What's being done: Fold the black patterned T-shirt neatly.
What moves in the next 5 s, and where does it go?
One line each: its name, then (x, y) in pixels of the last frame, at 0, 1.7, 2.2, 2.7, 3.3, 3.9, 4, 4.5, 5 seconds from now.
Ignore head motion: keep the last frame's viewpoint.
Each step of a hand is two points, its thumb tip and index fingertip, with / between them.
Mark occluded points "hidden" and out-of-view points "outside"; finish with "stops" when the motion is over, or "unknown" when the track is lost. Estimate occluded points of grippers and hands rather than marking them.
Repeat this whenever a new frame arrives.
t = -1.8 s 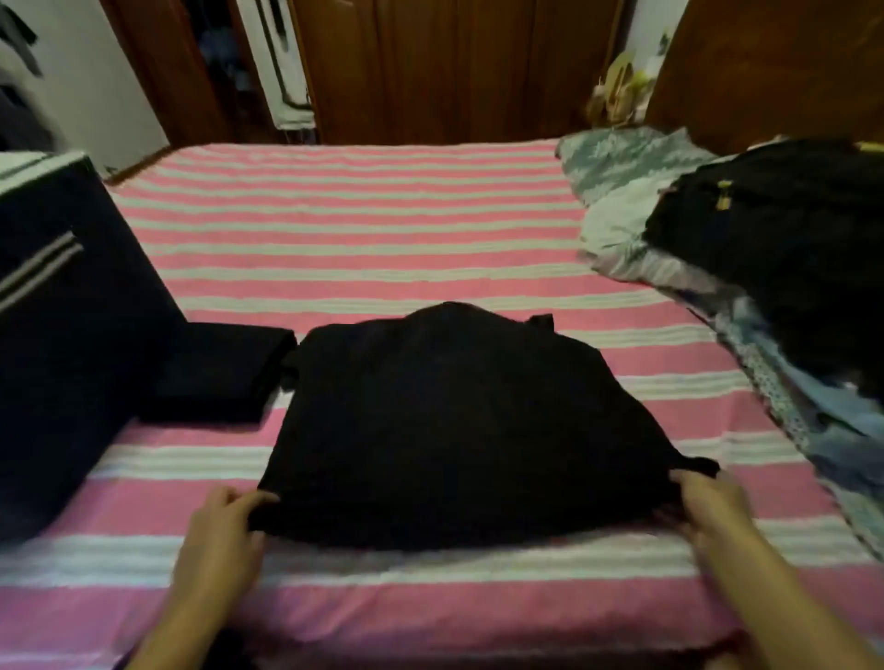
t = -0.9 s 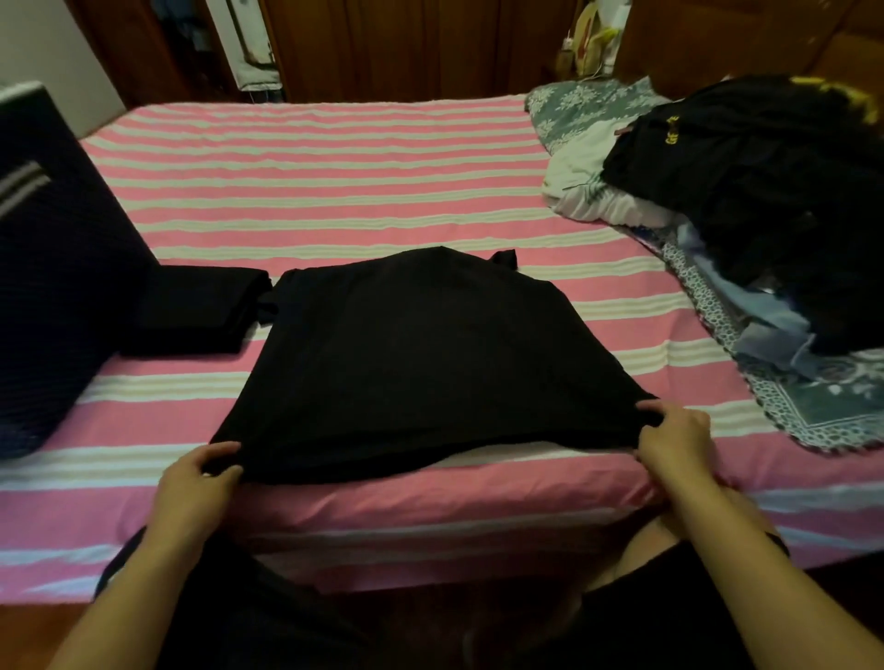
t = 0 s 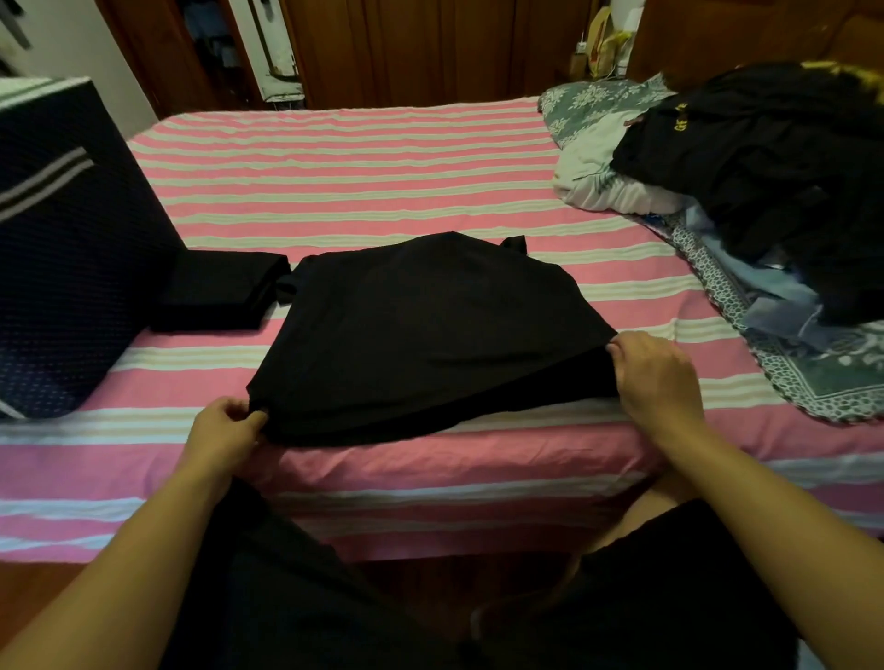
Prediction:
black patterned T-shirt: (439, 336) (425, 270) (420, 228) (414, 180) (439, 309) (434, 320) stops
left hand: (258, 418)/(256, 420) (222, 249)/(206, 239) unknown

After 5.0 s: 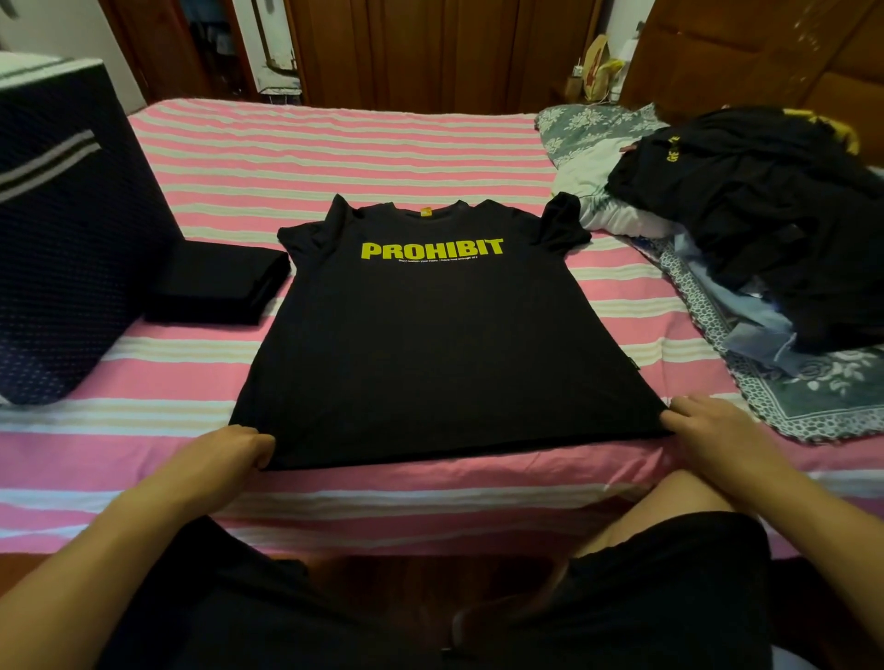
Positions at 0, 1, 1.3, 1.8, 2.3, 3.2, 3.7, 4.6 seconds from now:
black patterned T-shirt: (437, 326) (439, 302) (448, 284) (454, 264) (451, 257) (449, 265) (457, 269) (413, 246)
left hand: (236, 467)/(244, 471) (462, 244)/(457, 235) (461, 246)/(454, 239) (461, 249)/(452, 245) (464, 226)/(463, 219) (459, 231)/(462, 223) (482, 225)/(480, 229) (391, 166)/(393, 178)
right hand: (700, 461)/(682, 440) (564, 221)/(581, 232) (574, 227)/(585, 233) (566, 213)/(567, 217) (528, 245)/(533, 244) (525, 275)/(528, 285) (582, 311)/(598, 304) (468, 344)/(478, 345)

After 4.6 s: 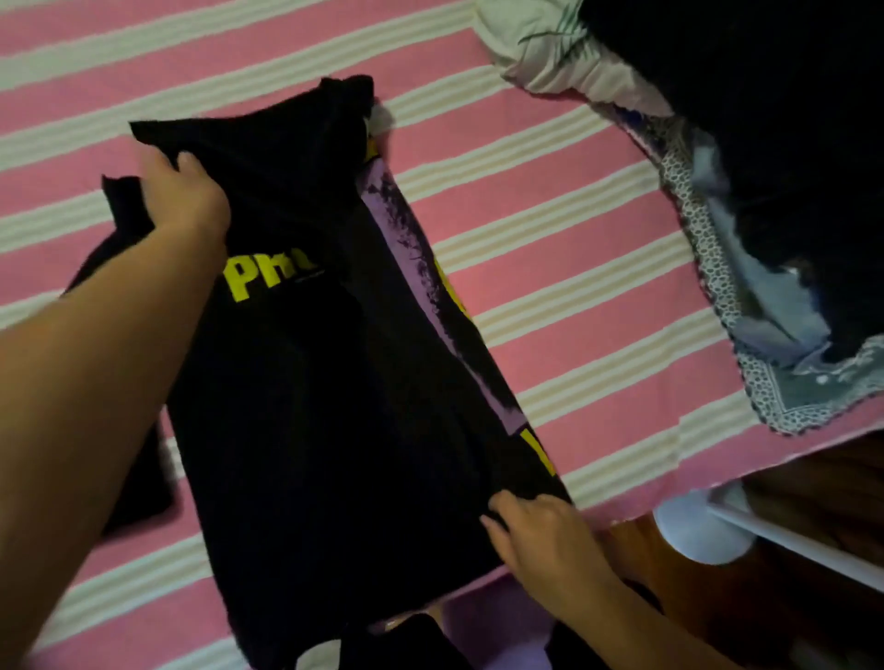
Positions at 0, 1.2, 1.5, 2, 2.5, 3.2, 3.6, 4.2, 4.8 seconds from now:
black patterned T-shirt: (338, 373) (325, 369) (320, 374) (323, 344) (302, 312) (277, 322) (281, 352) (283, 352) (312, 307)
left hand: (188, 153)/(203, 161) (433, 567)/(426, 585) (414, 537)/(394, 573) (240, 285)/(241, 304) (196, 247)/(177, 263) (166, 234)/(170, 242) (164, 234)/(175, 239) (160, 235)/(172, 241) (290, 167)/(286, 154)
right hand: (481, 525)/(492, 521) (530, 506)/(544, 516) (521, 480)/(533, 479) (321, 203)/(313, 174) (315, 127)/(300, 101) (261, 292)/(260, 266) (295, 319)/(275, 289) (236, 339)/(228, 298) (381, 239)/(384, 239)

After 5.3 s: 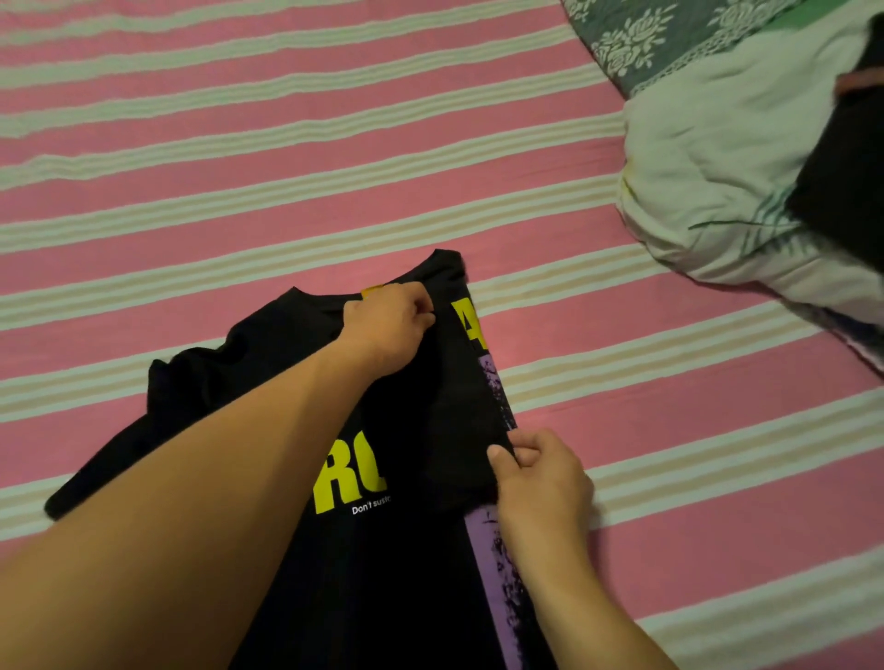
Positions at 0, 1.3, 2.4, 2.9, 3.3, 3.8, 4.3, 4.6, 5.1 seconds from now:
black patterned T-shirt: (394, 525) (298, 634) hidden hidden hidden (464, 572) (451, 515) (446, 507) (459, 519)
left hand: (427, 310)/(428, 309) (304, 642)/(306, 595) unknown
right hand: (500, 444)/(509, 438) (307, 499)/(284, 508) unknown

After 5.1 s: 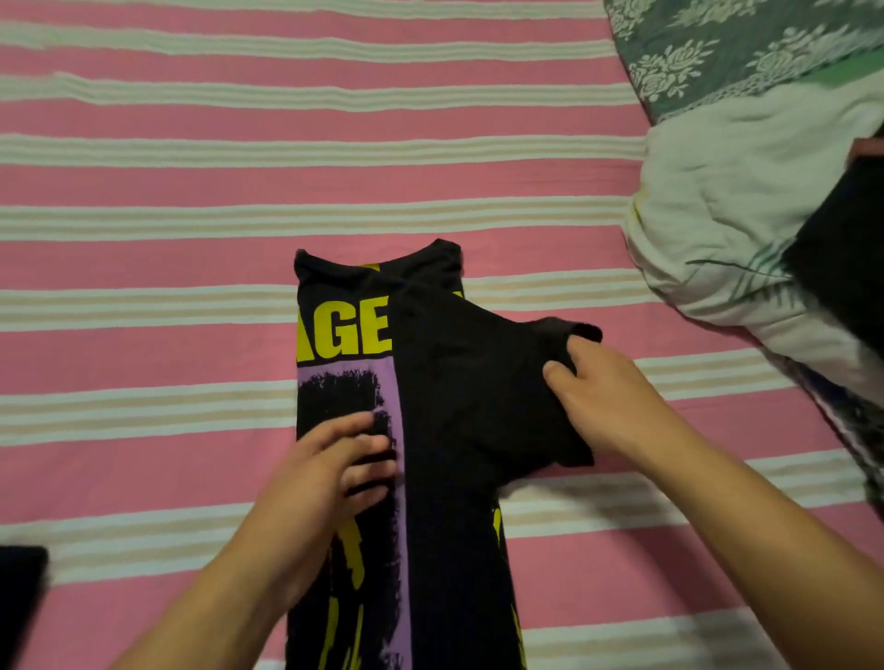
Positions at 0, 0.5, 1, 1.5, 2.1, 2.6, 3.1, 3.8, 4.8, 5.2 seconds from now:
black patterned T-shirt: (407, 504) (400, 526) (397, 519) (403, 509) (390, 629) outside outside outside outside outside
left hand: (365, 433)/(379, 414) (375, 506)/(355, 442) (334, 435)/(315, 431) (339, 363)/(317, 319) (266, 538)/(294, 495) (288, 602)/(283, 587) (363, 506)/(354, 443) outside outside outside
right hand: (542, 361)/(544, 372) (440, 345)/(438, 307) (459, 311)/(451, 286) (435, 321)/(467, 272) (494, 502)/(470, 469) (505, 564)/(504, 552) (435, 475)/(439, 419) (491, 604)/(504, 607) outside outside

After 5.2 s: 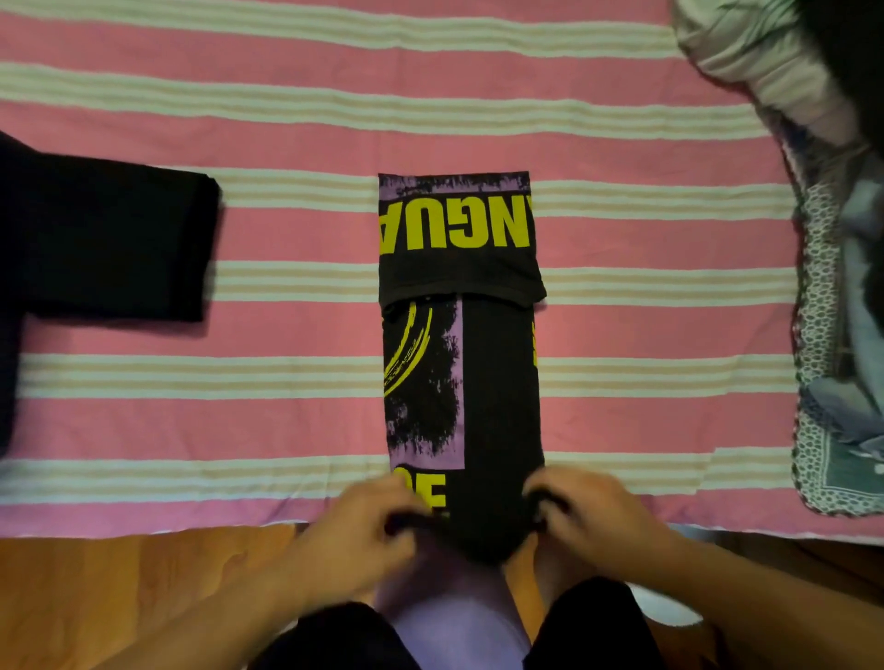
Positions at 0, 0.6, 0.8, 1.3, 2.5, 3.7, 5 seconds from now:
black patterned T-shirt: (463, 359) (462, 314) (462, 314) (461, 314) (464, 381) (462, 344) (86, 232)
left hand: (413, 518)/(433, 507) (385, 361)/(374, 345) (388, 370)/(375, 371) (396, 368)/(379, 357) (417, 495)/(434, 478) (442, 326)/(432, 280) (93, 239)/(62, 191)
right hand: (542, 490)/(515, 480) (525, 332)/(532, 315) (528, 352)/(546, 323) (521, 347)/(537, 314) (535, 481)/(508, 473) (481, 333)/(505, 287) (182, 219)/(189, 200)

